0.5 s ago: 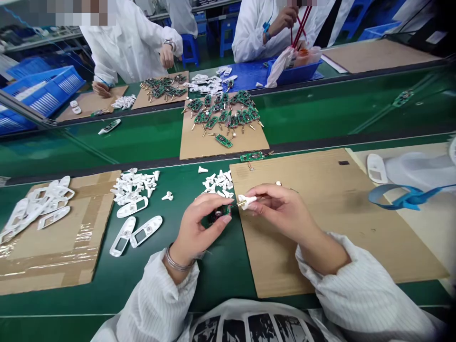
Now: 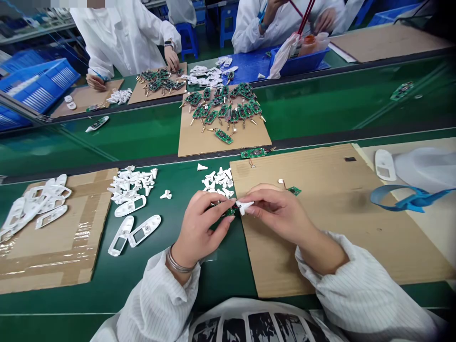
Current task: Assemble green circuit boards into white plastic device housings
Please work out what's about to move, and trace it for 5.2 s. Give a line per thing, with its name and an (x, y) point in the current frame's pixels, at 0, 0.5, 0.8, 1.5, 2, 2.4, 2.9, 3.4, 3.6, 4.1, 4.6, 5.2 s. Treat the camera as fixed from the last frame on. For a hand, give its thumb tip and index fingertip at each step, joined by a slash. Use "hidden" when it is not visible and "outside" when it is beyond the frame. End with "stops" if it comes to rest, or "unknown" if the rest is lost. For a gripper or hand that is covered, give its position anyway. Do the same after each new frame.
green circuit board with display: (224, 211) (224, 212) (225, 212) (224, 213) (228, 216) (225, 214) (227, 216) (236, 201) (237, 199) (227, 221) (231, 210) (226, 210)
white plastic probe tip: (244, 206) (243, 207) (243, 207) (245, 205) (244, 211) (242, 206) (243, 208) (259, 196) (260, 195) (249, 210) (250, 204) (244, 205)
white plastic housing shell: (145, 230) (145, 230) (145, 230) (145, 230) (145, 230) (145, 230) (145, 230) (149, 225) (153, 214) (218, 198) (225, 208) (224, 207)
left hand: (229, 217)/(240, 203) (231, 217)/(234, 204) (233, 218)/(237, 206) (233, 217)/(235, 204) (238, 221)/(241, 205) (240, 219)/(235, 196) (244, 224)/(237, 197) (151, 226)/(150, 219) (161, 214)/(161, 214) (219, 196)/(211, 190) (216, 199)/(231, 196) (233, 212)/(233, 201)
right hand: (244, 206)/(240, 206) (242, 209)/(240, 202) (243, 203)/(239, 202) (244, 205)/(239, 203) (243, 210)/(239, 210) (241, 210)/(230, 202) (240, 213)/(229, 205) (251, 203)/(245, 190) (252, 201)/(246, 188) (244, 218)/(234, 208) (247, 208)/(238, 199) (245, 208)/(235, 200)

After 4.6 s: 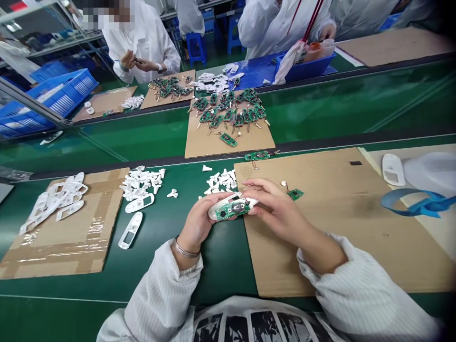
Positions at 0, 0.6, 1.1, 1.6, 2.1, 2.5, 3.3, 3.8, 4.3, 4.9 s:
green circuit board with display: (233, 208) (229, 208) (231, 213) (229, 229) (231, 223) (232, 220) (230, 200) (222, 195) hidden hidden
white plastic probe tip: (252, 202) (246, 204) (252, 207) (249, 231) (250, 246) (230, 202) (221, 185) (213, 183) (213, 184) (227, 193)
white plastic housing shell: (228, 206) (227, 205) (233, 209) (239, 223) (243, 235) (234, 214) (231, 203) (224, 198) (225, 205) (237, 215)
left hand: (219, 197)/(233, 195) (235, 210)/(236, 200) (238, 219)/(240, 208) (239, 238)/(239, 220) (242, 251)/(243, 236) (227, 207)/(235, 202) (227, 202)/(224, 191) (225, 193)/(215, 184) (227, 197)/(225, 178) (240, 205)/(241, 194)
right hand: (248, 207)/(240, 198) (247, 207)/(237, 199) (249, 211)/(243, 200) (243, 237)/(244, 221) (251, 243)/(243, 239) (252, 209)/(245, 209) (229, 216)/(233, 205) (224, 232)/(217, 219) (244, 203)/(244, 211) (239, 202)/(247, 203)

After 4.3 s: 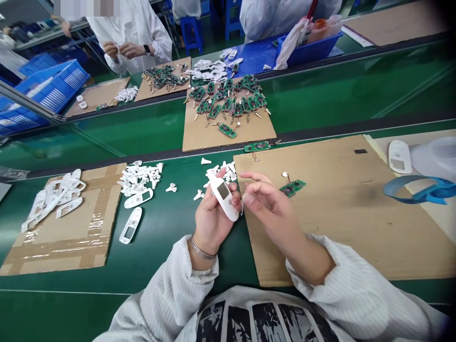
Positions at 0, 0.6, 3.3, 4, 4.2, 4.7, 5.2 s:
white plastic probe tip: (212, 177) (227, 185) hidden hidden hidden hidden hidden
white plastic housing shell: (224, 198) (238, 207) (109, 142) stops
green circuit board with display: (292, 188) (292, 188) (231, 201) (238, 219) (235, 217) (234, 207) (231, 212)
left hand: (226, 190)/(224, 171) (240, 198)/(241, 186) (234, 206)/(227, 191) (233, 211)/(250, 210) (229, 216)/(244, 205) (233, 217)/(236, 197) (229, 219)/(237, 204)
right hand: (244, 195)/(245, 203) (239, 195)/(247, 195) (230, 202)/(244, 197) (244, 187)/(242, 192) (245, 187)/(242, 184) (241, 205)/(244, 209) (240, 222)/(237, 203)

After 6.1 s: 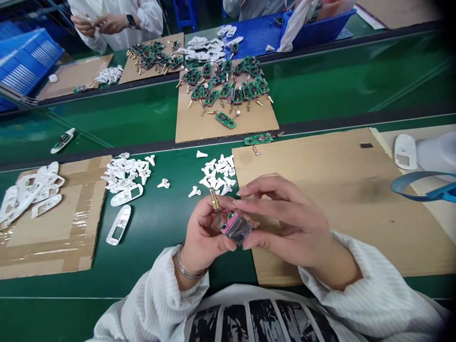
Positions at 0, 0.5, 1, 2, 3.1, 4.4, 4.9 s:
green circuit board with display: (237, 229) (242, 228) (213, 195) (196, 205) (226, 202) (229, 209) (230, 208)
left hand: (236, 245)/(233, 209) (245, 240)/(236, 212) (226, 195)/(212, 189) (187, 201)/(203, 184) (229, 209)/(240, 193) (235, 213)/(241, 202) (245, 220)/(236, 189)
right hand: (244, 240)/(233, 208) (260, 232)/(256, 245) (217, 240)/(216, 246) (222, 200)/(220, 204) (249, 196)/(246, 196) (247, 201)/(241, 203) (241, 206)/(231, 197)

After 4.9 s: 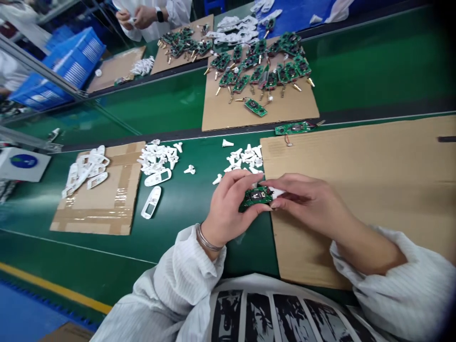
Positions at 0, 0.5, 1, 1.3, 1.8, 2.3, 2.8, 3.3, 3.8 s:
green circuit board with display: (257, 197) (256, 195) (249, 220) (281, 189) (285, 181) (279, 224) (266, 218) (267, 217) (271, 212)
white plastic probe tip: (276, 193) (282, 191) (279, 208) (321, 189) (326, 182) (309, 210) (289, 207) (291, 206) (290, 197)
white plastic housing shell: (151, 202) (151, 203) (232, 196) (263, 176) (246, 179) (250, 208) (255, 227) (256, 227) (264, 212)
left hand: (274, 209)/(267, 176) (152, 193)/(146, 189) (234, 201)/(230, 190) (270, 198)/(251, 163) (249, 188)/(234, 166) (253, 188)/(263, 188) (275, 210)/(279, 214) (271, 199)/(276, 223) (277, 212)/(280, 212)
right hand: (269, 196)/(259, 187) (278, 194)/(267, 185) (275, 217)/(256, 202) (302, 197)/(288, 178) (305, 190)/(298, 172) (304, 218)/(283, 200) (287, 211)/(271, 203) (288, 209)/(273, 202) (291, 206)/(269, 197)

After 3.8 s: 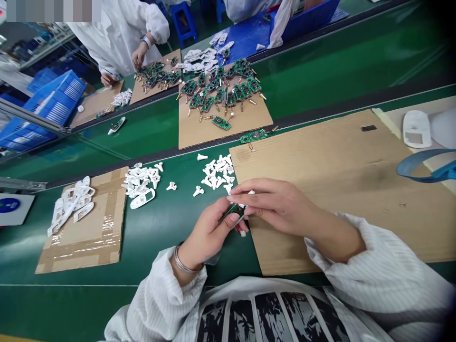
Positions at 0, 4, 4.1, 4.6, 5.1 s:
green circuit board with display: (234, 214) (204, 196) (203, 194) (232, 195) (228, 190)
white plastic probe tip: (247, 198) (189, 176) (186, 175) (216, 183) (212, 178)
white plastic housing shell: (229, 215) (200, 202) (199, 198) (232, 196) (228, 192)
left hand: (239, 213)/(245, 212) (184, 178)/(196, 181) (186, 175)/(196, 181) (217, 187)/(222, 186) (219, 181)/(212, 178)
right hand: (248, 205)/(227, 201) (234, 203)/(228, 197) (230, 204)/(226, 196) (233, 203)/(241, 202) (229, 207)/(232, 186)

